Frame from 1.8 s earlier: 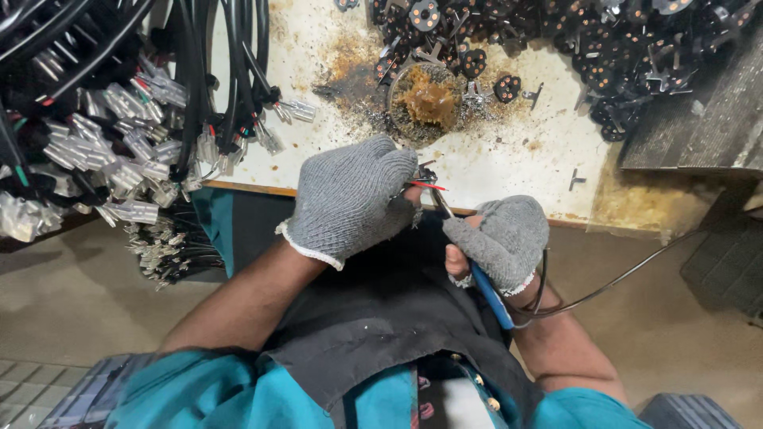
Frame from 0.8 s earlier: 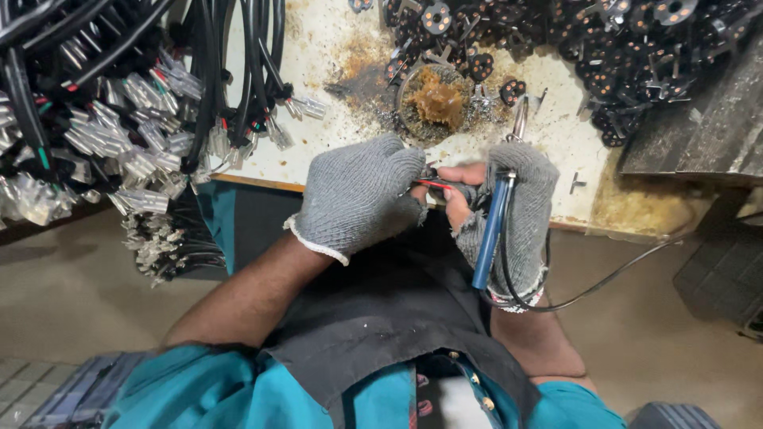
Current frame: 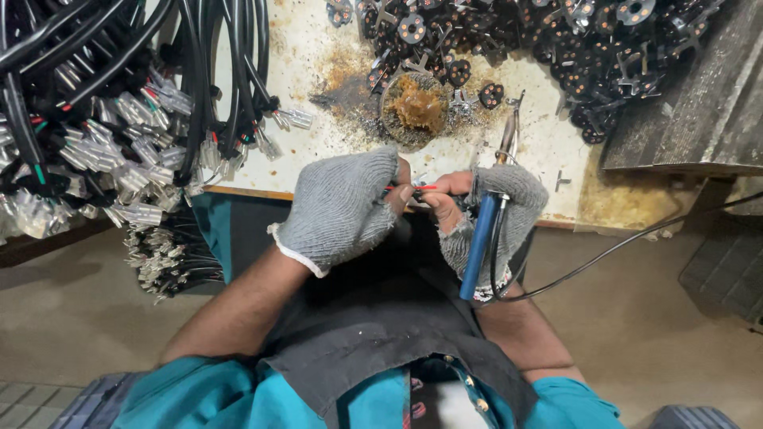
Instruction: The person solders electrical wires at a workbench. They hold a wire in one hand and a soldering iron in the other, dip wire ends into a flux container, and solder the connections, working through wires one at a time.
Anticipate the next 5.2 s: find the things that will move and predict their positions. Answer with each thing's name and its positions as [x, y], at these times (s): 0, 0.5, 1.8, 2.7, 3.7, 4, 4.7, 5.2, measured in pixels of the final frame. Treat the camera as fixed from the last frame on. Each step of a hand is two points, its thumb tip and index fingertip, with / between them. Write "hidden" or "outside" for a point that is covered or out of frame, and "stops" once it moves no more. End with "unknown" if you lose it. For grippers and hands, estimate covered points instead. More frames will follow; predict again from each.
blue-handled soldering iron: [491, 205] [497, 206] [510, 235] [503, 197] [479, 224] [451, 213] [451, 211] [471, 258]
black cable with red and green wires: [412, 189] [405, 197] [351, 197] [349, 111] [399, 215] [393, 188] [394, 184] [397, 179]
left hand: [408, 192]/[397, 185] [405, 209]/[406, 190] [373, 188]/[360, 181] [376, 126]/[359, 119] [397, 247]/[390, 230] [393, 199]/[381, 186] [392, 203]/[383, 193] [398, 186]/[389, 176]
right hand: [424, 185]/[436, 195] [433, 198]/[449, 190] [439, 207]/[456, 201] [448, 167]/[459, 170] [427, 206]/[435, 192] [414, 192]/[413, 171] [407, 196]/[416, 178] [429, 248]/[445, 212]

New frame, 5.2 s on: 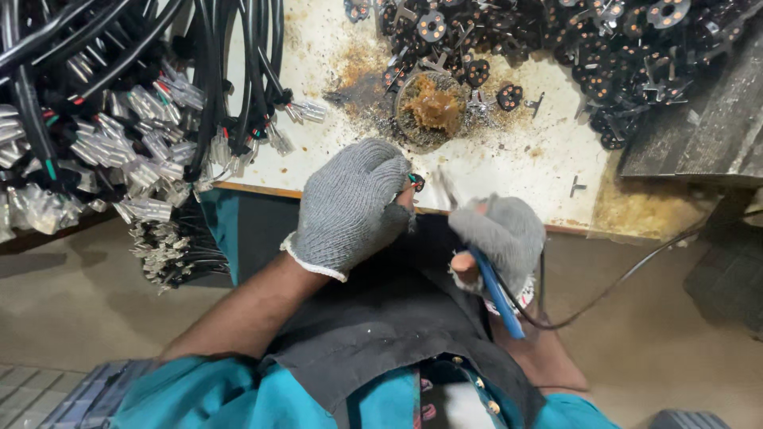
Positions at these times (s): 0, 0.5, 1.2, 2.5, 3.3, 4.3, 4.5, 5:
blue-handled soldering iron: [482, 262] [454, 264] [462, 266] [465, 267] [485, 209] [480, 217] [476, 209] [491, 209]
black cable with red and green wires: [409, 180] [412, 181] [415, 184] [414, 182] [416, 182] [414, 182] [417, 187] [350, 221]
left hand: [409, 187]/[401, 177] [407, 199]/[401, 179] [411, 199]/[403, 180] [410, 206]/[403, 180] [409, 192]/[399, 185] [405, 190]/[400, 179] [402, 194]/[399, 179] [321, 246]/[321, 223]
right hand: [439, 250]/[456, 214] [438, 241]/[444, 240] [437, 250]/[438, 237] [433, 251]/[439, 239] [440, 199]/[446, 183] [437, 195]/[438, 182] [436, 191]/[428, 175] [448, 190]/[477, 178]

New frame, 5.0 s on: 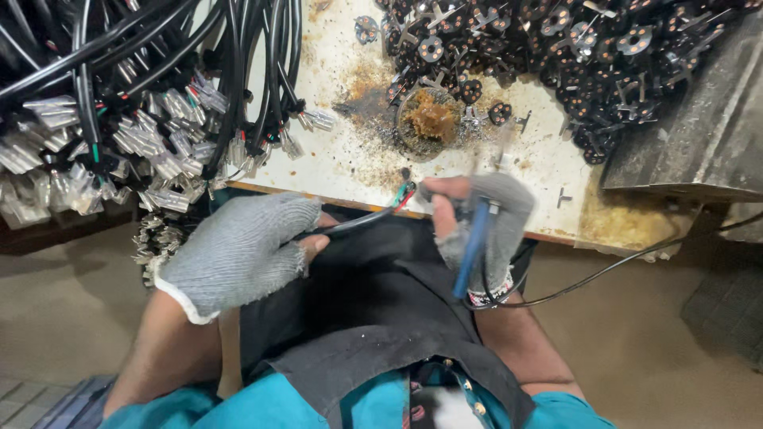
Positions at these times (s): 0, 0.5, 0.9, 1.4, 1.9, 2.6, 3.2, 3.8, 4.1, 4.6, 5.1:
blue-handled soldering iron: [483, 214] [507, 225] [525, 184] [541, 100] [532, 115] [497, 225] [507, 221] [480, 242] [460, 251] stops
small round black contact disc: hidden hidden hidden hidden [500, 100] [434, 210] [423, 216] [421, 207] [420, 203] [418, 196] [418, 196]
left hand: [324, 245]/[325, 224] [517, 293]/[550, 209] [402, 240]/[390, 229] [407, 241]/[411, 222] [417, 225]/[417, 212] [421, 232]/[416, 207] [397, 232]/[431, 194] [402, 203]/[409, 188] [411, 204]/[415, 187] stops
right hand: [444, 197]/[471, 185] [457, 202]/[490, 187] [492, 151]/[516, 144] [521, 81]/[551, 47] [498, 100]/[527, 73] [443, 212]/[452, 204] [440, 219]/[469, 201] [450, 225]/[475, 216] [430, 251]/[452, 270] [430, 260]/[454, 265] [429, 259]/[455, 264]

